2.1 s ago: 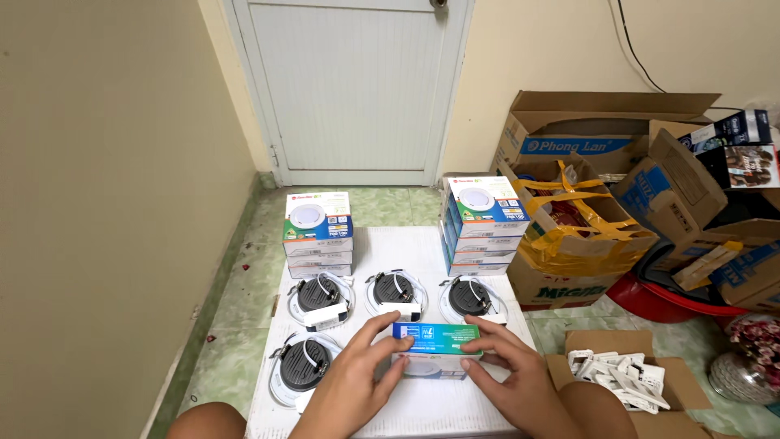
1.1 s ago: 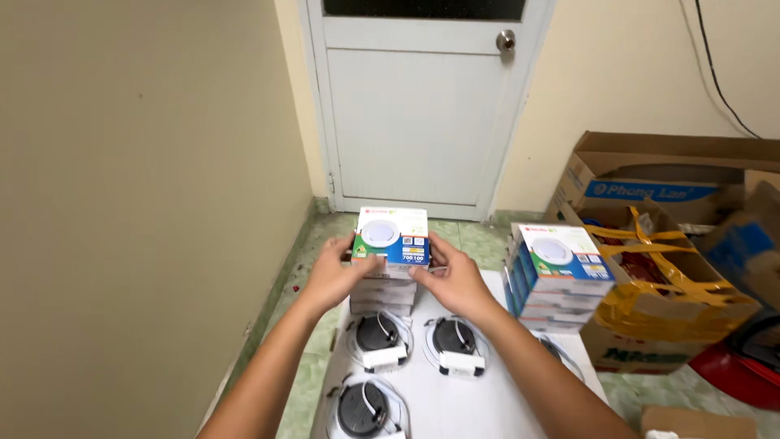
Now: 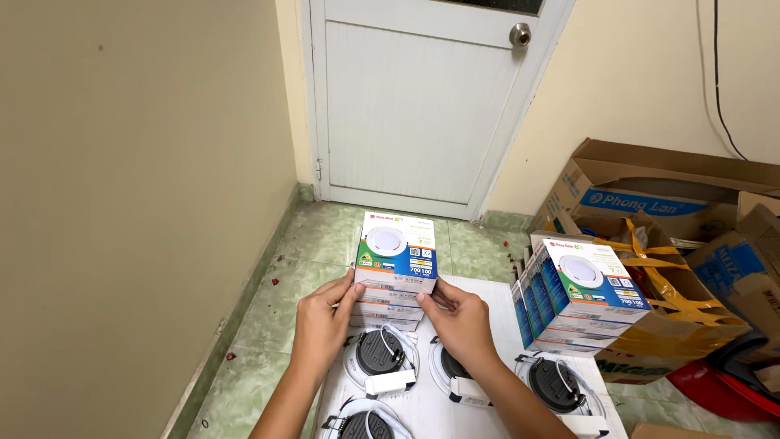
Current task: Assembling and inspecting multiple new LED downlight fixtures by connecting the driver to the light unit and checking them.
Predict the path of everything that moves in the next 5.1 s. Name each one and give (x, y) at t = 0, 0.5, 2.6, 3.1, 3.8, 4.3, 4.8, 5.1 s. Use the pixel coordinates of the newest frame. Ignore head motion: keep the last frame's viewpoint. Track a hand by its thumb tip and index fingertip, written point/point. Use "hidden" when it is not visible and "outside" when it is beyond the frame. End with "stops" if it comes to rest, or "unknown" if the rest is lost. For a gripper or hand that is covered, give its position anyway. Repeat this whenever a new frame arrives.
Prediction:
round LED downlight with wired driver: (555, 384) (555, 384) (542, 400) (547, 412) outside (578, 405) (581, 405) (575, 395)
left hand: (360, 286)/(357, 270) (356, 311)/(357, 289) outside outside/(539, 380) (605, 436)/(551, 432) outside/(552, 386) (554, 433)/(552, 401) (553, 428)/(547, 394)
right hand: (420, 297)/(421, 275) (415, 317)/(408, 300) outside outside/(615, 417) outside/(590, 411) (623, 430)/(622, 420) outside/(648, 401) (643, 434)/(638, 386)

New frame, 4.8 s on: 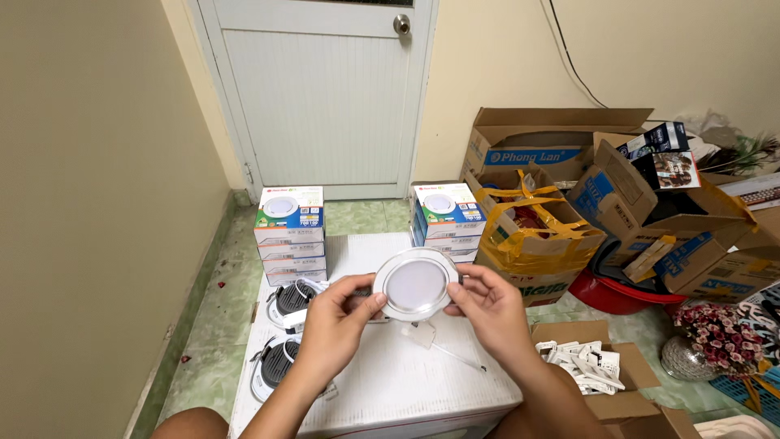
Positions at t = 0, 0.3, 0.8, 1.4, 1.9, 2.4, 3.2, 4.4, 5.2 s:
round LED downlight with wired driver: (416, 284) (411, 278) (415, 271) (414, 265) (409, 264) (408, 265) (417, 277) (429, 285) (395, 273)
left hand: (384, 297)/(385, 280) (378, 291)/(377, 274) (376, 283)/(382, 277) (380, 275)/(375, 254) (385, 285)/(370, 252) (385, 282)/(373, 283) (390, 297)/(386, 268) (403, 293)/(408, 262) (364, 298)/(350, 247)
right hand: (449, 289)/(451, 268) (445, 287)/(448, 262) (447, 281)/(449, 263) (449, 278)/(449, 248) (442, 275)/(438, 258) (443, 267)/(437, 276) (447, 289)/(451, 256) (422, 302)/(423, 273) (430, 276)/(431, 257)

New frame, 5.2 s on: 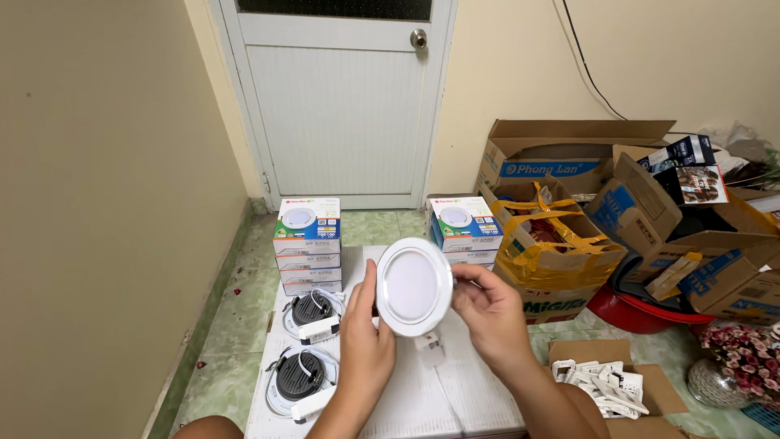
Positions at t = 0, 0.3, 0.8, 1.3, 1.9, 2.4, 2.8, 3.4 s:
round LED downlight with wired driver: (413, 287) (395, 293) (415, 285) (429, 279) (422, 292) (432, 280) (433, 274) (431, 284)
left hand: (381, 311)/(368, 260) (410, 315)/(369, 267) (386, 313)/(367, 265) (397, 293)/(385, 260) (413, 309)/(393, 301) (413, 304)/(392, 278) (414, 303)/(391, 278) (400, 291)/(394, 270)
right hand: (448, 291)/(449, 271) (414, 299)/(411, 278) (451, 288)/(450, 267) (452, 303)/(453, 265) (452, 295)/(451, 297) (459, 303)/(469, 265) (463, 299)/(466, 269) (469, 287)/(466, 264)

